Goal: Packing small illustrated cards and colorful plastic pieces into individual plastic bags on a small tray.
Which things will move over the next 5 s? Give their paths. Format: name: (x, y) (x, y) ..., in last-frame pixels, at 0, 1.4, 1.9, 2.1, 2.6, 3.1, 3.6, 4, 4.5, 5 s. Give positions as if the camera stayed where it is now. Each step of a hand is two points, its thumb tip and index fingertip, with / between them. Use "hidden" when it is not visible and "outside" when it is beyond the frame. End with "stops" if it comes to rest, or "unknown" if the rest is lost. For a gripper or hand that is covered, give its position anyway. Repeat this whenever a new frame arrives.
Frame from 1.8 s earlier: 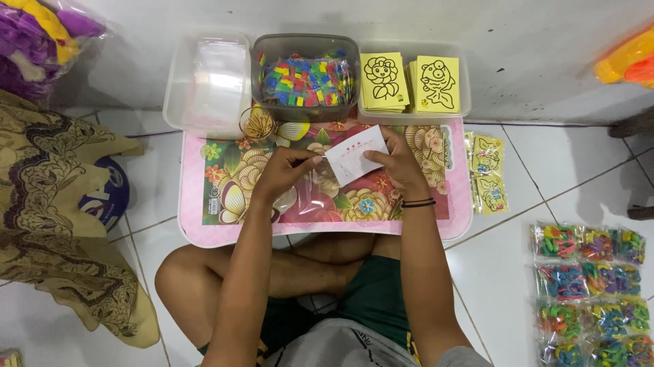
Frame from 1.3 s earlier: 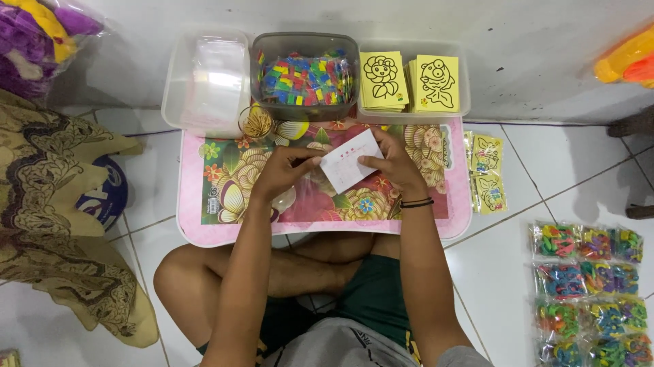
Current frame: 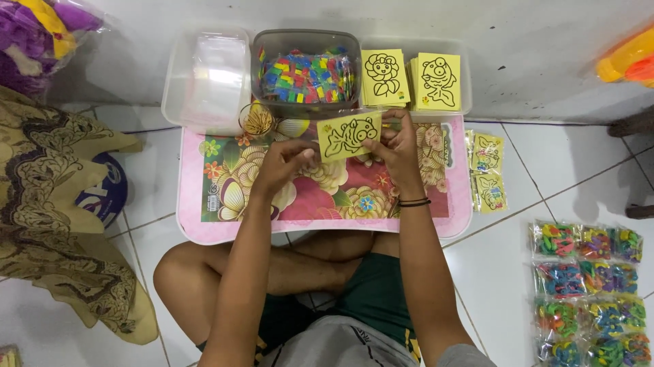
yellow fish picture card: (349, 137) (321, 139) (320, 137) (320, 141) (318, 138) (320, 137) (319, 141) (323, 142) (324, 148) (326, 156)
clear plastic bag: (329, 142) (330, 139) (332, 137) (333, 141) (329, 139) (332, 139) (333, 142) (336, 143) (335, 147) (336, 157)
small multicolored plastic packet strip: hidden hidden hidden hidden hidden (304, 70) (393, 108) (371, 147) (353, 146) (332, 148)
left hand: (314, 155)/(321, 148) (312, 151)/(311, 153) (311, 144)/(310, 129) (306, 144)/(305, 125) (303, 144)/(302, 124) (305, 141)/(300, 118) (309, 139)/(308, 130) (308, 145)/(307, 134) (311, 154)/(310, 141) (313, 159)/(315, 143)
right hand: (365, 140)/(385, 118) (356, 143)/(355, 139) (385, 133)/(376, 132) (406, 123)/(397, 122) (324, 75)/(316, 70) (310, 67)/(308, 67) (394, 107)/(388, 98) (374, 148)/(379, 133) (352, 144)/(369, 132) (321, 152)/(339, 146)

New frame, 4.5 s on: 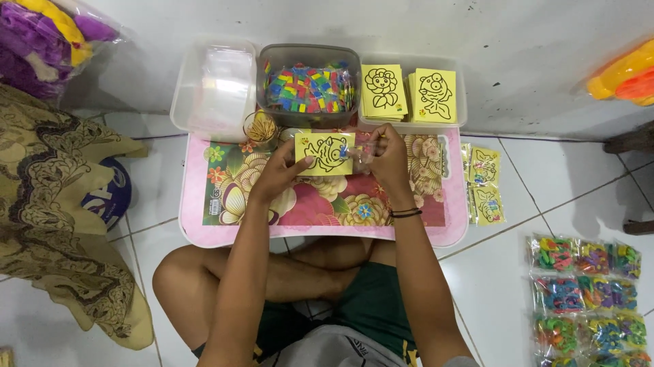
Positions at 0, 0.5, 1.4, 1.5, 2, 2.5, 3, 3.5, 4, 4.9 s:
clear plastic bag: (335, 154) (336, 163) (337, 166) (338, 166) (333, 166) (338, 167) (337, 157) (342, 151) (348, 153) (333, 149)
small multicolored plastic packet strip: (353, 153) (332, 154) (319, 154) (319, 154) (315, 150) (319, 153) (315, 145) hidden hidden (309, 137)
left hand: (312, 160)/(312, 148) (314, 165)/(316, 149) (309, 160)/(315, 159) (309, 160)/(315, 160) (309, 155)/(313, 157) (310, 159)/(317, 160) (309, 153)/(315, 152) (307, 154)/(311, 146) (310, 161)/(311, 139) (303, 146)/(309, 143)
right hand: (352, 151)/(369, 139) (321, 158)/(339, 152) (327, 162)/(337, 159) (325, 161)/(335, 159) (339, 165)/(338, 162) (335, 161)/(343, 159) (378, 132)/(386, 119) (279, 153)/(264, 133) (273, 141)/(268, 134) (405, 144)/(406, 143)

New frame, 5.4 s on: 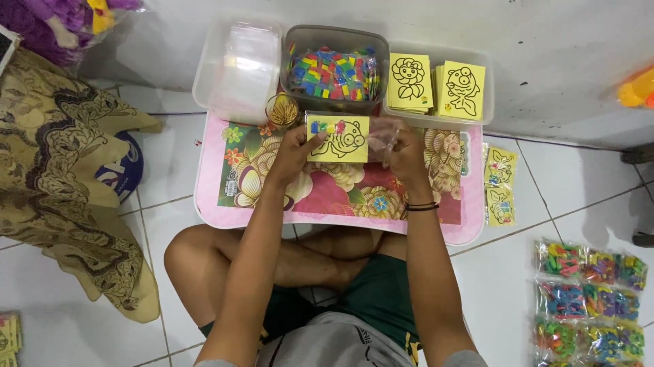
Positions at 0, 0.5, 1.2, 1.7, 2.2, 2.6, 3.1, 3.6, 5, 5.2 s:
yellow fish picture card: (338, 139) (340, 141) (338, 138) (337, 135) (365, 158) (349, 167) (347, 168) (350, 164) (345, 150) (351, 147)
clear plastic bag: (350, 139) (351, 142) (350, 138) (349, 135) (365, 146) (350, 159) (347, 165) (350, 164) (345, 150) (350, 147)
small multicolored plastic packet strip: (328, 127) (331, 130) (329, 128) (328, 127) (358, 173) (343, 181) (340, 181) (344, 178) (342, 164) (346, 161)
thin wooden stick: (374, 140) (357, 146) hidden hidden hidden hidden hidden hidden hidden hidden
left hand: (322, 134)/(325, 137) (329, 138)/(327, 140) (328, 139)/(327, 137) (325, 134)/(325, 135) (333, 141)/(340, 132) (332, 143)/(335, 147) (332, 142)/(329, 136) (333, 143)/(331, 148) (326, 132)/(328, 140) (326, 132)/(330, 137)
right hand: (368, 140)/(371, 136) (352, 150)/(356, 143) (399, 127)/(356, 136) (416, 131)/(378, 118) (384, 133)/(412, 115) (364, 146)/(367, 126) (362, 147)/(363, 142) (365, 141)/(371, 146) (363, 143)/(366, 138) (370, 139)/(372, 135)

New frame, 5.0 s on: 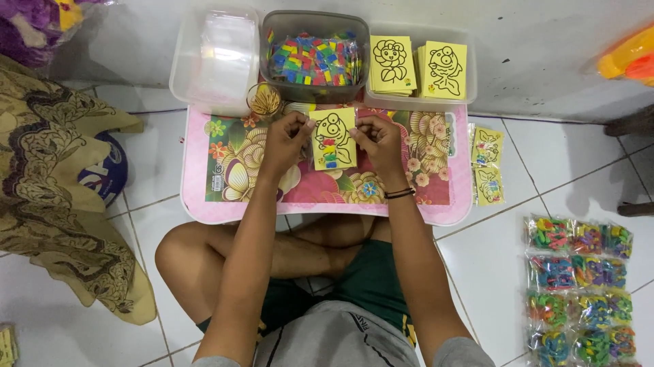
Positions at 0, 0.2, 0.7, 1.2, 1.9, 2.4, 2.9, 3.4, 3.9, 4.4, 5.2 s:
yellow fish picture card: (333, 139) (339, 135) (380, 139) (486, 146) (495, 148) (487, 139) stops
clear plastic bag: (333, 139) (338, 135) (379, 139) (486, 146) (495, 148) (487, 139) stops
small multicolored plastic packet strip: (330, 153) (335, 149) (375, 153) (474, 156) (493, 154) (483, 148) (488, 156) stops
left hand: (312, 121)/(314, 129) (312, 121)/(317, 126) (306, 121)/(312, 125) (303, 122)/(307, 128) (306, 125)/(309, 126) (303, 123)/(306, 124) (317, 121)/(321, 123) (322, 120)/(326, 121) (310, 122)/(314, 122) stops
right hand: (350, 130)/(353, 125) (357, 126)/(360, 122) (404, 134)/(403, 129) (509, 148)/(512, 146) (515, 142)/(517, 139) (510, 135)/(510, 135) (518, 129)/(516, 124) (475, 68)/(470, 62) (254, 69)/(250, 55) (224, 96)/(221, 83) (214, 43)/(210, 43)

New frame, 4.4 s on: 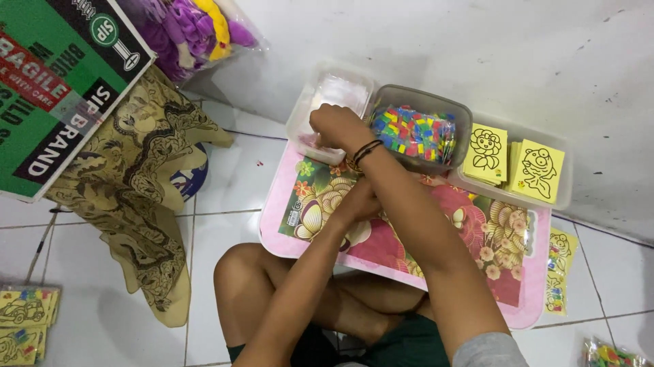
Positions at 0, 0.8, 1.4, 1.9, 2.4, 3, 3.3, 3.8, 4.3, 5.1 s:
clear plastic bag: (332, 112) (336, 119) (425, 206) (420, 221) (411, 216) (414, 215) (411, 221) (415, 221) (411, 221) (398, 233)
yellow flower picture card: (486, 152) (486, 152) (486, 152) (486, 152) (486, 152) (486, 152) (486, 152) (482, 152) (520, 182) (470, 205)
left hand: (393, 196)/(397, 186) (392, 192)/(399, 192) (392, 190)/(405, 194) (405, 213)/(412, 216) (409, 207)/(409, 205) (413, 205)/(409, 204) (415, 206)/(408, 206) (416, 208)/(411, 210) (414, 207)/(409, 209) (410, 213)/(405, 214)
right hand: (320, 146)/(321, 134) (341, 113)/(338, 112) (450, 198)/(450, 196) (441, 204)/(444, 198) (438, 200)/(436, 191) (469, 193)/(461, 190) (505, 180)/(510, 179) (475, 170)/(510, 162) (512, 195)/(544, 182) (483, 224)/(488, 224)

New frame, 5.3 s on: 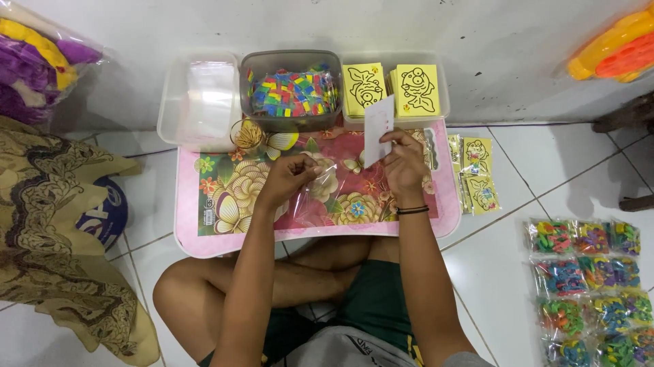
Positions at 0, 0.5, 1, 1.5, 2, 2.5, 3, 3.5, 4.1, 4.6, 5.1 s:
clear plastic bag: (316, 192) (312, 193) (310, 197) (309, 199) (332, 172) (320, 160) (317, 157) (322, 153) (323, 151) (323, 151) (316, 153)
yellow flower picture card: (379, 133) (368, 145) (357, 156) (352, 164) (368, 158) (350, 156) (347, 153) (344, 146) (331, 149) (323, 151) (306, 154)
left hand: (319, 171)/(317, 173) (321, 172)/(319, 173) (324, 176)/(324, 178) (326, 179)/(326, 181) (296, 154)/(323, 164) (287, 144)/(310, 148) (276, 142)/(298, 130) (307, 155)/(315, 152) (311, 159)/(313, 151) (306, 155)/(307, 148) (303, 155)/(303, 154)
right hand: (398, 152)/(385, 139) (383, 139)/(388, 134) (367, 146)/(370, 141) (358, 159)/(359, 147) (384, 154)/(381, 141) (370, 168)/(370, 158) (356, 155)/(354, 155) (354, 149)/(370, 124) (359, 139)/(362, 136) (346, 148)/(353, 142) (337, 154)/(333, 147)

